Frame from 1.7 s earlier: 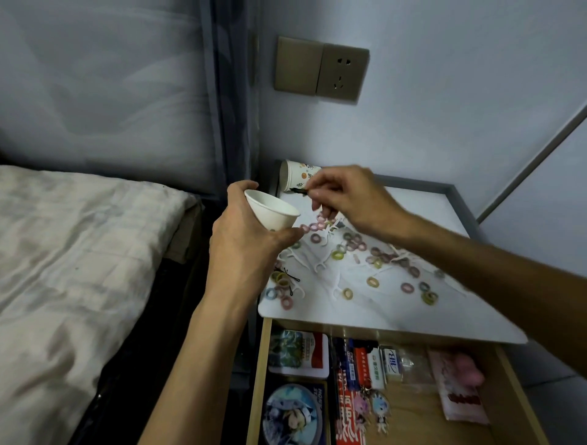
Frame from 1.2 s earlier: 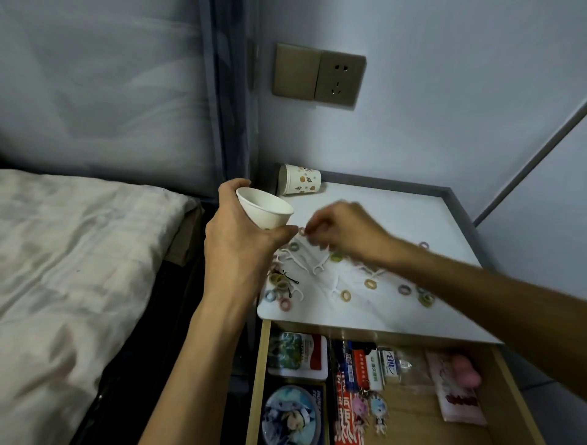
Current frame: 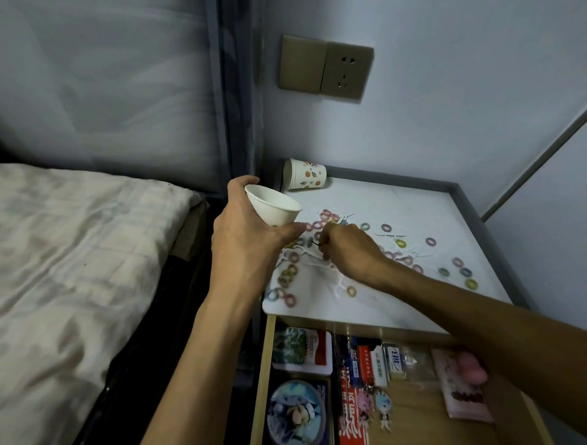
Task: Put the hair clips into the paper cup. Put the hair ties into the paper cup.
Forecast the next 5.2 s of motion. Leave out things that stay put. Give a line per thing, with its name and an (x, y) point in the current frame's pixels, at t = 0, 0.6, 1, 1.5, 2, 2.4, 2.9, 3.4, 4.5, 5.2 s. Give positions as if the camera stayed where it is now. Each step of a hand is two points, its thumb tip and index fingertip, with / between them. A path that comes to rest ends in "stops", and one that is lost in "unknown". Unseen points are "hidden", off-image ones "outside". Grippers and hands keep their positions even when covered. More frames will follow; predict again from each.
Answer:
patterned paper cup: (272, 206) (297, 215) (322, 223) (397, 266) (480, 358) (492, 435) outside outside stops
black hair clip: (320, 245) (342, 234) (339, 219) hidden hidden hidden hidden hidden hidden hidden
left hand: (308, 222)/(259, 175) (329, 233)/(287, 185) (353, 247)/(320, 188) (440, 312)/(409, 242) (489, 338)/(471, 321) (474, 411)/(482, 415) outside (493, 404)/(482, 386) (292, 178)/(288, 174) (299, 169)/(301, 180)
right hand: (327, 247)/(323, 249) (348, 240)/(336, 237) (333, 213)/(333, 213) (417, 261)/(414, 266) (514, 341)/(496, 340) (556, 376)/(540, 375) (557, 401)/(542, 387) (523, 386)/(510, 373) (305, 195)/(302, 158) (310, 200)/(303, 167)

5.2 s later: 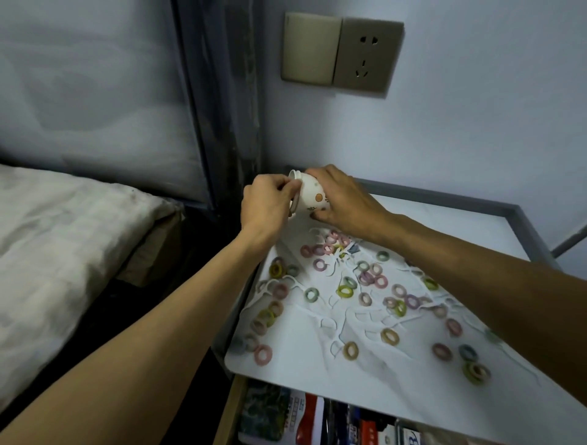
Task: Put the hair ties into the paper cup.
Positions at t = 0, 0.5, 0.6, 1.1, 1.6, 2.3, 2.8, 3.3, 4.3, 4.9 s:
patterned paper cup: (296, 191) (283, 178) (293, 193) (400, 335) (432, 373) (418, 348) (425, 348) (417, 342) (422, 338) (420, 332)
patterned paper cup: (315, 193) (322, 184) (321, 180) (328, 206) stops
white floss pick: hidden hidden hidden hidden hidden (518, 321) (480, 312) (476, 298) (445, 289) (409, 303)
left hand: (296, 177)/(299, 192) (266, 164)/(260, 178) (274, 168)/(270, 183) (469, 332)/(380, 258) (503, 393)/(411, 298) (483, 384)/(401, 276) (488, 383)/(404, 275) (474, 368)/(397, 269) (473, 392)/(405, 266) (487, 398)/(406, 252)
right hand: (313, 216)/(306, 176) (325, 201)/(325, 163) (335, 190)/(329, 166) (424, 374)/(408, 334) (513, 367)/(517, 367) (520, 331)/(516, 311) (486, 315)/(495, 313) (475, 309)/(472, 292) (459, 299)/(440, 289) (428, 300)/(415, 296)

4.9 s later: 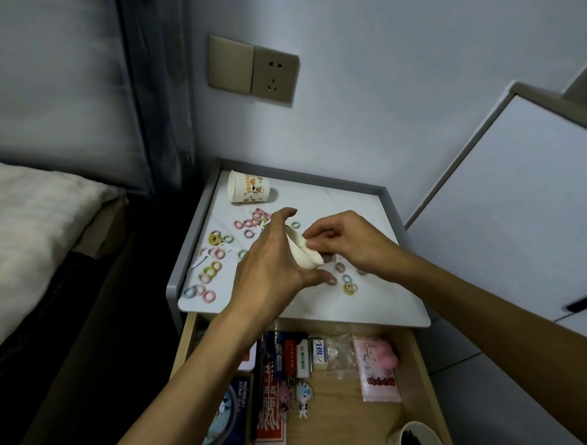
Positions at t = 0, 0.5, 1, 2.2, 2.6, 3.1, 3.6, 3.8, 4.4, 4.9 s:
patterned paper cup: (303, 251) (288, 243) (288, 244) (289, 241) (289, 243) (291, 248) (289, 246) (288, 241) (268, 232) (271, 233)
white floss pick: hidden (342, 239) (343, 233) (340, 261) (354, 250) (321, 227) (291, 241) hidden hidden hidden
left hand: (333, 277)/(295, 208) (316, 262)/(278, 205) (316, 261)/(278, 208) (318, 255)/(278, 204) (318, 258)/(278, 207) (320, 265)/(282, 209) (316, 264)/(281, 207) (315, 261)/(277, 204) (297, 248)/(257, 195) (301, 249)/(261, 196)
right hand: (311, 239)/(305, 238) (344, 244)/(340, 239) (351, 235)/(347, 234) (339, 266)/(334, 261) (352, 252)/(350, 247) (320, 233)/(311, 227) (291, 238)/(283, 232) (297, 219)/(289, 215) (318, 239)/(323, 229) (328, 236)/(330, 229)

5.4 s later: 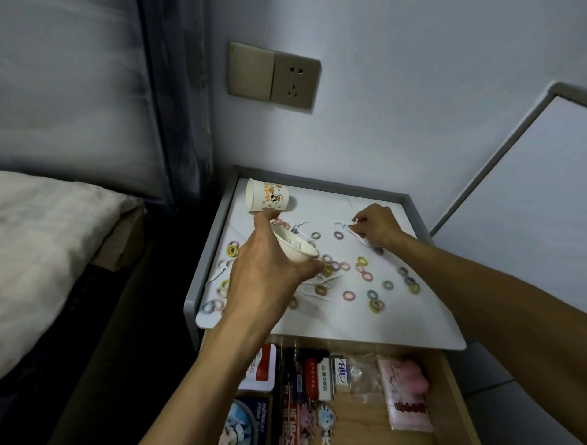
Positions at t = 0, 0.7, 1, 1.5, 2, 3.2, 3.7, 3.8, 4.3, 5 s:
patterned paper cup: (295, 246) (294, 246) (295, 245) (299, 250) (307, 250) (284, 238) stops
white floss pick: (347, 225) (350, 232) (349, 229) (347, 214) (301, 226) hidden hidden hidden hidden hidden
white floss pick: hidden hidden hidden hidden hidden (334, 258) (341, 257) (340, 256) (352, 249) (334, 275)
left hand: (326, 263)/(284, 207) (327, 262)/(284, 206) (328, 260)/(284, 206) (332, 266)/(289, 210) (337, 269)/(297, 209) (320, 255)/(272, 197) stops
right hand: (353, 227)/(356, 227) (347, 237)/(368, 239) (355, 241)/(364, 237) (351, 219)/(346, 216) (313, 221)/(309, 220) (337, 260)/(335, 258) (339, 261)/(341, 254) (341, 261)/(344, 259) (362, 249)/(362, 247) (334, 281)/(330, 273)

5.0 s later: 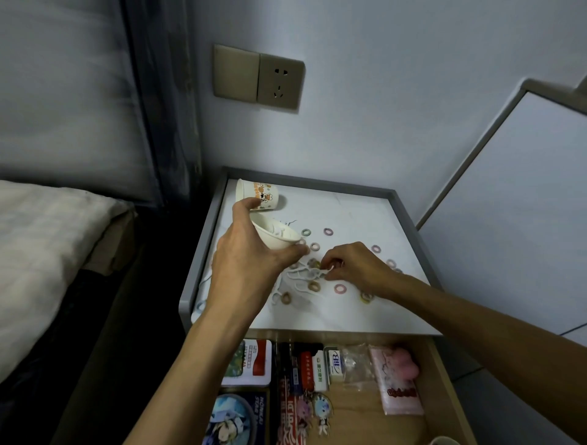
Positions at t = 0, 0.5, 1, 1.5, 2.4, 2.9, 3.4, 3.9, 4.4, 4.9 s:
patterned paper cup: (275, 233) (273, 236) (265, 230) (264, 228) (257, 227) (257, 229) (255, 228) (255, 231) (274, 247) (271, 264)
white floss pick: (325, 271) (321, 223) hidden hidden hidden hidden hidden hidden hidden hidden
white floss pick: (301, 280) (301, 280) (301, 280) (301, 280) (299, 283) (298, 290) (296, 272) (291, 274) (270, 237) hidden
left hand: (309, 246)/(262, 195) (308, 248)/(263, 198) (300, 243)/(252, 192) (301, 240)/(251, 191) (294, 238)/(242, 188) (295, 239)/(242, 189) (290, 237)/(239, 188) (289, 242)/(240, 192) (306, 262)/(265, 203) (304, 289)/(261, 227)
right hand: (325, 276)/(321, 269) (326, 229)/(320, 219) (310, 239)/(305, 229) (326, 290)/(325, 291) (303, 291)/(304, 279) (300, 289)/(311, 284) (311, 275)/(309, 272) (317, 271)/(307, 269) (279, 229)/(270, 227) (317, 385)/(312, 383)

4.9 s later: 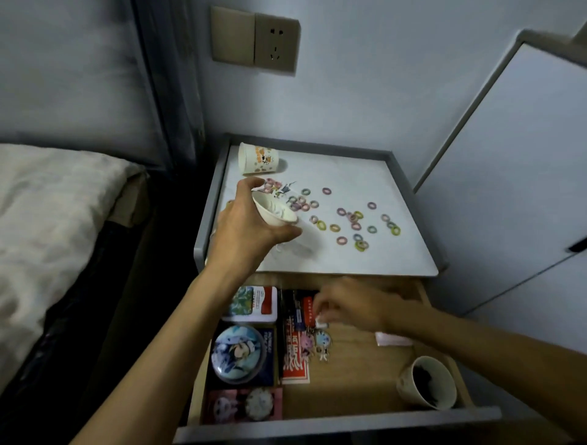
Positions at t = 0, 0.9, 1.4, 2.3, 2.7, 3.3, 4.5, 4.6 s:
patterned paper cup: (274, 210) (272, 206) (253, 189) (237, 185) (231, 185) (232, 184) (213, 184) (207, 183)
white floss pick: hidden (281, 242) (281, 242) (280, 236) (285, 232) (281, 229) (270, 231) (264, 228)
left hand: (303, 230)/(264, 178) (302, 218)/(263, 170) (283, 200)/(243, 156) (268, 193)/(222, 150) (263, 192)/(216, 150) (264, 191)/(216, 148) (246, 190)/(194, 153) (241, 189)/(189, 152)
right hand: (318, 317)/(314, 316) (329, 259)/(331, 257) (307, 226)/(314, 221) (289, 235)/(295, 238) (290, 248)/(294, 240) (285, 233)/(290, 231) (274, 230)/(269, 225) (264, 228)/(260, 221)

